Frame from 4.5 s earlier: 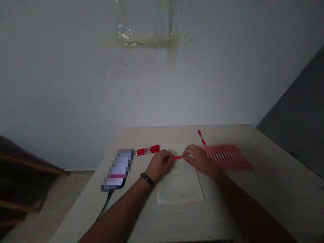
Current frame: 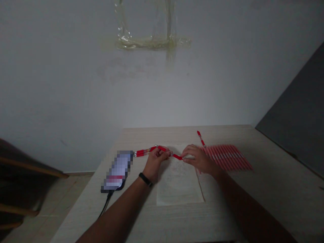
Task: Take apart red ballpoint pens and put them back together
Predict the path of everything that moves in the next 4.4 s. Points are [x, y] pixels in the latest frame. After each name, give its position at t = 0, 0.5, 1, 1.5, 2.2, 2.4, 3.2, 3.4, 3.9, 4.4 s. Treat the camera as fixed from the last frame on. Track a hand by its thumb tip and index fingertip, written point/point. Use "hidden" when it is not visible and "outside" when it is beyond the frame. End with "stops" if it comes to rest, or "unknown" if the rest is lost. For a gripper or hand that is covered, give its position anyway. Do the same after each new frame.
red ballpoint pen: [170, 153] [170, 151] [170, 151] [173, 152] [186, 157] [188, 156] [190, 159] [189, 151] [178, 153] [168, 148]
left hand: [171, 152]/[169, 152] [170, 151]/[168, 150] [170, 151]/[168, 150] [170, 151]/[168, 150] [177, 177]/[178, 159] [177, 178]/[178, 159] [177, 178]/[178, 159] [177, 177]/[177, 159] [172, 152]/[175, 154] [163, 145]/[167, 146]
right hand: [183, 160]/[181, 159] [184, 155]/[182, 155] [184, 154]/[183, 155] [184, 155]/[183, 154] [186, 153]/[187, 156] [187, 153]/[188, 156] [189, 153]/[190, 157] [190, 148]/[190, 151] [180, 157]/[182, 155] [186, 154]/[184, 153]

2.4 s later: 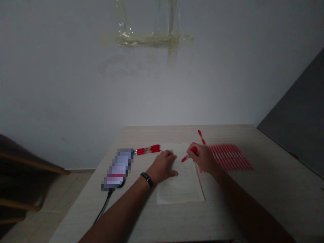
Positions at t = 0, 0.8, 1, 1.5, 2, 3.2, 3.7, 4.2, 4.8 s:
red ballpoint pen: [189, 155] [190, 158] [189, 150] [178, 152] [168, 147] [171, 149] [177, 150] [176, 158] [167, 151]
left hand: [177, 176]/[178, 158] [178, 176]/[178, 158] [178, 176]/[178, 158] [173, 151]/[176, 152] [163, 143]/[167, 145] [166, 145]/[170, 147] [170, 150]/[173, 148] [181, 164]/[178, 161] [173, 153]/[169, 152]
right hand: [188, 152]/[189, 155] [189, 152]/[191, 156] [191, 147]/[191, 150] [180, 156]/[182, 154] [187, 153]/[184, 152] [186, 155]/[184, 155] [188, 150]/[187, 149] [183, 154]/[183, 150] [178, 160]/[179, 160]

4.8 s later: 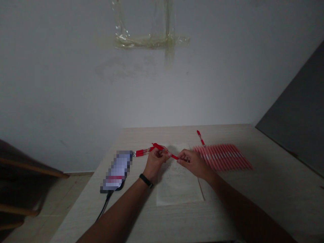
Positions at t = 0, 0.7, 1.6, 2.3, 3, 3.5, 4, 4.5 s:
red ballpoint pen: [167, 152] [200, 135] [205, 138] stops
left hand: [172, 154]/[168, 153] [173, 156]/[172, 152] [174, 157]/[174, 153] [174, 157]/[174, 154] [175, 158]/[174, 155] [176, 158]/[175, 155] [176, 160]/[176, 159] [160, 157]/[160, 151]
right hand: [178, 161]/[179, 161] [207, 141]/[209, 143] [209, 143]/[212, 146] [209, 144]/[208, 143] [209, 143]/[210, 146] [209, 144]/[210, 146] [208, 143]/[208, 145] [187, 156]/[189, 158]

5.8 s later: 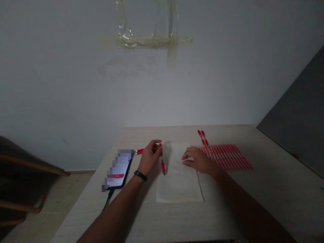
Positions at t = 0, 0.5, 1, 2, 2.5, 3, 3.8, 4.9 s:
red ballpoint pen: [162, 158] [173, 153] [174, 157] [172, 155] stops
left hand: [162, 147]/[162, 142] [167, 154]/[165, 154] [174, 159]/[174, 163] [172, 157]/[172, 158] [172, 158]/[172, 158] [172, 158]/[171, 158] [170, 157]/[170, 158] [169, 158]/[169, 158]
right hand: [184, 163]/[184, 162] [186, 154]/[187, 158] [186, 155]/[187, 161] [186, 154]/[185, 153] [186, 153]/[187, 156] [185, 154]/[187, 156] [192, 157]/[191, 157] [189, 153]/[190, 154]

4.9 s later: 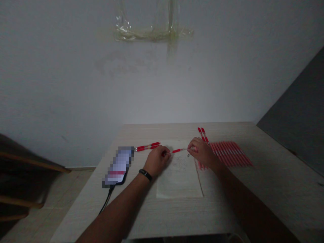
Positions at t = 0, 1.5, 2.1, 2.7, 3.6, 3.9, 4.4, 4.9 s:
red ballpoint pen: [170, 153] [170, 153] [172, 155] [176, 156] [176, 154] stops
left hand: [169, 155]/[169, 155] [169, 156]/[169, 155] [172, 157]/[172, 156] [178, 159]/[177, 156] [177, 157]/[177, 156] [175, 156]/[175, 155] stops
right hand: [189, 150]/[189, 151] [186, 155]/[187, 153] [185, 153]/[186, 155] [185, 152]/[185, 159] [187, 148]/[189, 154] [186, 150]/[188, 154] stops

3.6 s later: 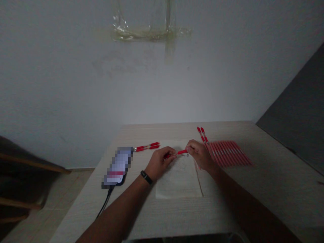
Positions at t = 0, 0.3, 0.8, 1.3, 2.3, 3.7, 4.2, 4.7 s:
thin red pen ink refill: hidden [171, 154] [170, 154] [170, 154] [170, 154] [170, 147] stops
left hand: [176, 157]/[176, 156] [174, 156]/[174, 155] [173, 155]/[173, 154] [173, 155]/[172, 154] [172, 156]/[172, 155] [168, 151]/[167, 152] stops
right hand: [186, 148]/[189, 154] [185, 149]/[188, 153] [185, 149]/[187, 153] [185, 150]/[186, 153] [184, 151]/[186, 155] [183, 152]/[183, 153] [180, 157]/[180, 155] [181, 158]/[181, 155]

